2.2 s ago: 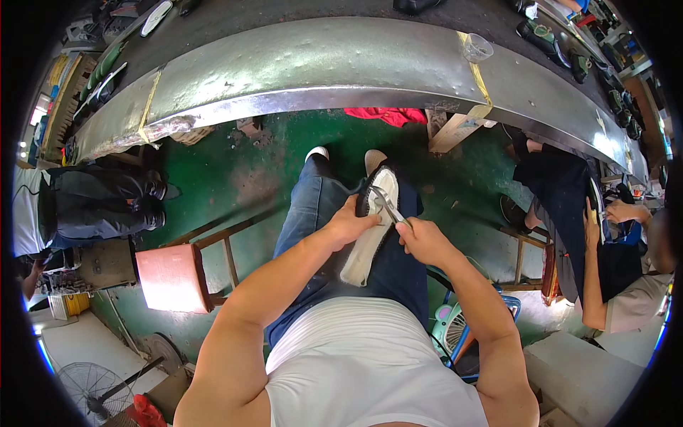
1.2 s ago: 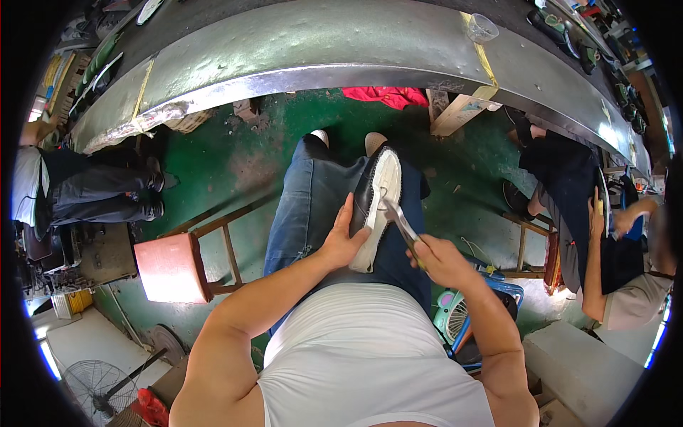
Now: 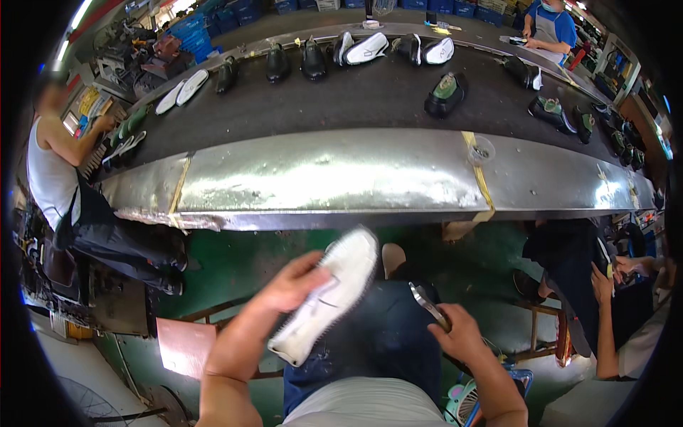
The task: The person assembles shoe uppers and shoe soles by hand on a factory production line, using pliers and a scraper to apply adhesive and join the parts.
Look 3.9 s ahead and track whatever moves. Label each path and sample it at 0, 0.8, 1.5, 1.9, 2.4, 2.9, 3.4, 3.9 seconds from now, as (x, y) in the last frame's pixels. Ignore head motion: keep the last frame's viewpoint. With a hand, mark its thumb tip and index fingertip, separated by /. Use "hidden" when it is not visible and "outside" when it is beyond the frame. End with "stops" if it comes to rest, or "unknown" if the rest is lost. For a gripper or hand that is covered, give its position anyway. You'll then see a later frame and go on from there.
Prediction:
metal lasting pliers: (429, 305) (436, 185) (444, 206) (445, 201) (444, 203) (438, 196) (417, 230) (391, 310)
black shoe on green last with white insole: (326, 296) (374, 85) (387, 87) stops
black shoe on green last with white insole: (313, 60) (313, 60) (313, 60) (313, 60) (308, 57) (299, 70) (251, 165) (263, 155)
black shoe on green last with white insole: (276, 63) (276, 63) (283, 60) (271, 67) (271, 68) (272, 73) (225, 155) (226, 160)
left hand: (330, 265)/(332, 254) (420, 99)/(402, 91) (285, 85)/(275, 73) (313, 78)/(300, 62) (312, 74)/(298, 73) (290, 86)/(277, 94) (223, 191)/(216, 179) (283, 132)/(268, 117)
right hand: (431, 323)/(439, 309) (448, 201)/(457, 181) (452, 216)/(458, 190) (454, 213)/(460, 188) (451, 215)/(458, 189) (446, 212)/(453, 187) (422, 243)/(432, 223) (387, 331)/(393, 328)

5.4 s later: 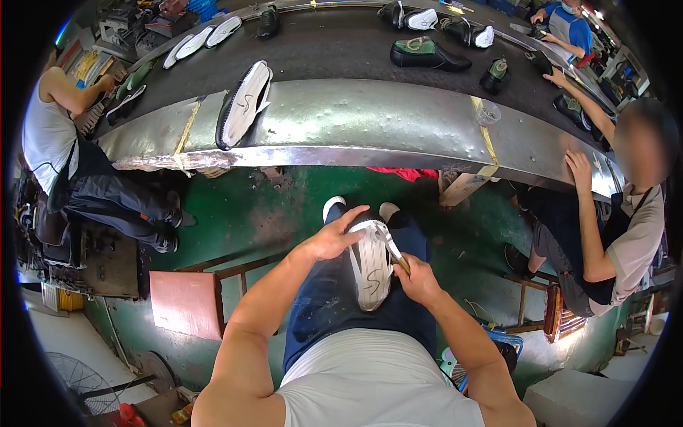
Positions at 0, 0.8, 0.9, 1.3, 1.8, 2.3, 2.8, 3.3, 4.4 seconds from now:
metal lasting pliers: (394, 250) (385, 217) (385, 233) (396, 232) (422, 245) (425, 253) (401, 282) (404, 272) (397, 270)
black shoe on green last with white insole: (369, 262) (367, 257) (368, 258) (371, 261) (391, 265) (389, 267) (395, 268) (386, 262) (385, 265)
left hand: (364, 234)/(369, 210) (365, 232)/(364, 209) (361, 236)/(360, 214) (356, 258)/(354, 234) (369, 271)/(384, 239) (374, 278)/(376, 245) (371, 288)/(370, 258) (366, 259)/(366, 250) (376, 279)/(361, 255)
right hand: (395, 268)/(398, 257) (386, 245)/(394, 242) (386, 251)/(397, 245) (391, 256)/(399, 247) (409, 271)/(413, 260) (421, 273)/(422, 278) (422, 296)/(421, 278) (416, 287)/(419, 273) (404, 282)/(409, 282)

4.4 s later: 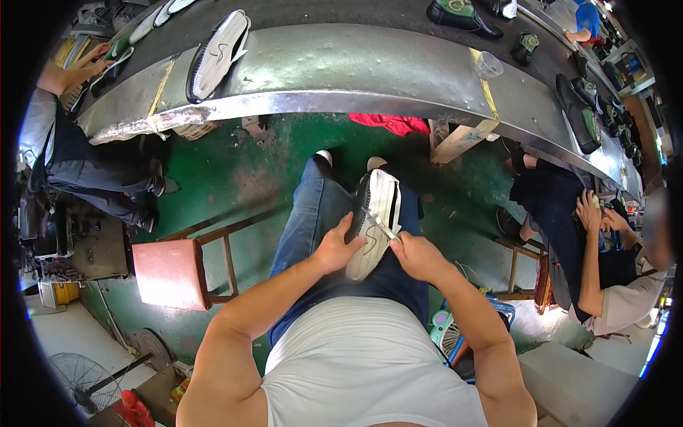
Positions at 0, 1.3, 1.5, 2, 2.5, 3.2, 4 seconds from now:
metal lasting pliers: (385, 228) (396, 243) (394, 238) (382, 238) (393, 227) (381, 218) (385, 271)
left hand: (363, 239)/(347, 212) (359, 229)/(356, 222) (364, 230)/(361, 230) (356, 209)/(359, 199) (368, 219)/(369, 192) (372, 223)/(352, 195) (370, 231)/(355, 203)
right hand: (394, 243)/(399, 243) (408, 267)/(407, 252) (406, 261)/(408, 243) (385, 256)/(390, 252) (397, 251)/(392, 252) (392, 234)/(398, 237) (401, 285)/(403, 276)

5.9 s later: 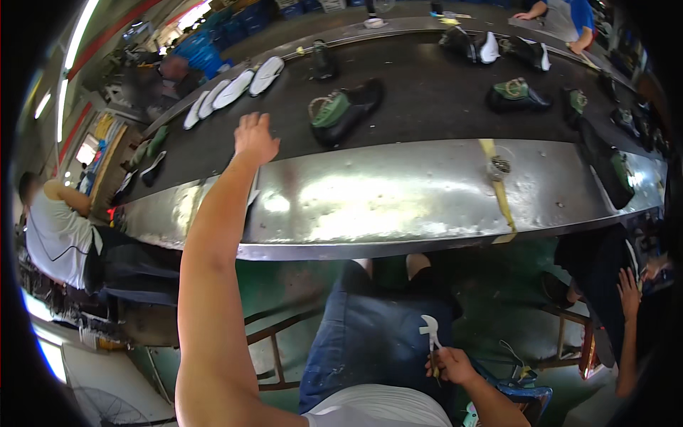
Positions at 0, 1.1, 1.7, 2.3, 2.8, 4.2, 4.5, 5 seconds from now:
metal lasting pliers: (433, 341) (423, 357) (396, 348) (386, 336) (380, 322) (428, 329) (438, 336) (410, 361)
black shoe on green last with white insole: (252, 194) (374, 345) (373, 351) (372, 345) (376, 342) (396, 337) (402, 338) (409, 340)
left hand: (277, 140)/(267, 118) (372, 341)/(368, 300) (367, 327)/(366, 303) (359, 323)/(360, 300) (357, 321)/(359, 295) (376, 344)/(385, 337) (386, 365)/(386, 330) (383, 353)/(387, 333)
right hand: (441, 348)/(429, 359) (419, 382)/(421, 374) (398, 368)/(392, 363) (399, 356)/(404, 346) (384, 341)/(395, 339) (415, 357)/(420, 346) (428, 362)/(434, 355) (427, 377)/(427, 361)

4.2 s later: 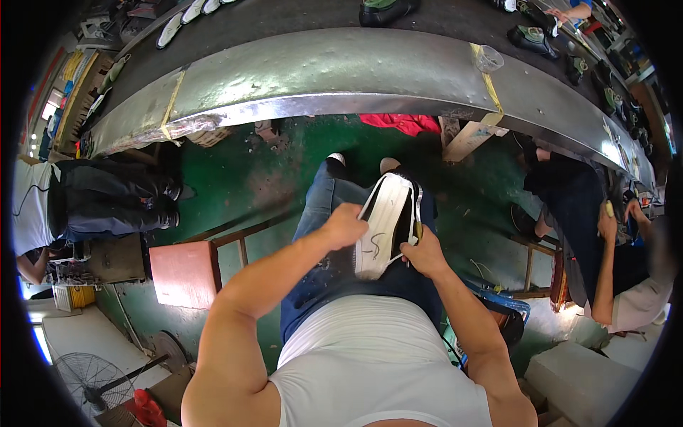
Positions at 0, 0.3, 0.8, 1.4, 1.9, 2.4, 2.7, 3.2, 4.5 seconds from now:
metal lasting pliers: (418, 216) (431, 221) (403, 243) (407, 220) (405, 200) (394, 224) (422, 230) (438, 227) (402, 234)
black shoe on green last with white insole: (383, 225) (389, 226) (397, 227) (391, 220) (387, 222) (387, 224) (389, 219) (389, 218) (386, 225)
left hand: (365, 226)/(374, 220) (375, 250)/(374, 214) (376, 232)/(376, 216) (375, 218)/(375, 198) (382, 230)/(383, 203) (375, 241)/(366, 209) (371, 253)/(371, 202) (416, 190)/(390, 125) (387, 206)/(384, 197)
right hand: (405, 245)/(409, 234) (420, 249)/(424, 243) (422, 262)/(421, 245) (419, 242)/(421, 230) (411, 218)/(418, 214) (405, 243)/(409, 238) (419, 252)/(419, 250) (431, 248)/(427, 247) (398, 251)/(397, 257)

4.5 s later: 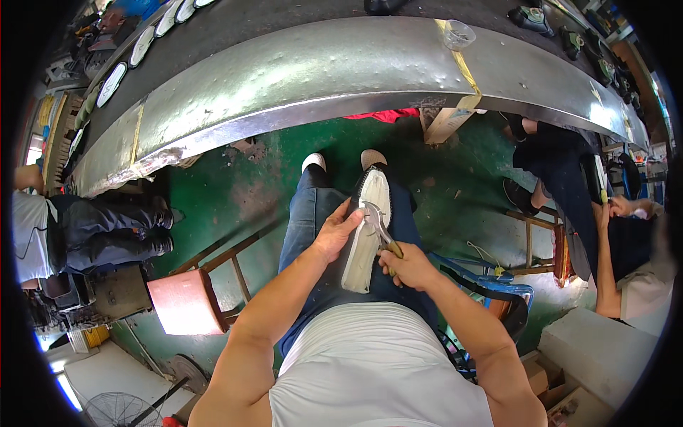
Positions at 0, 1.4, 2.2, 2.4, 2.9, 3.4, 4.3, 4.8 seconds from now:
metal lasting pliers: (384, 235) (385, 256) (403, 288) (411, 253) (392, 276) (402, 279) (408, 239) (411, 227)
black shoe on green last with white insole: (366, 228) (368, 233) (373, 230) (371, 233) (368, 234) (375, 237) (293, 50) outside
left hand: (363, 210)/(361, 197) (382, 215)/(372, 203) (375, 236)/(351, 200) (374, 239)/(351, 201) (375, 238)/(353, 201) (370, 264)/(351, 229) (274, 101)/(272, 68) (312, 19)/(307, 3)
right hand: (382, 255)/(383, 260) (407, 272)/(403, 250) (423, 298)/(425, 285) (416, 281)/(419, 272) (406, 290)/(406, 273) (417, 292)/(422, 290) (415, 251)/(409, 262) (419, 238)/(409, 250)

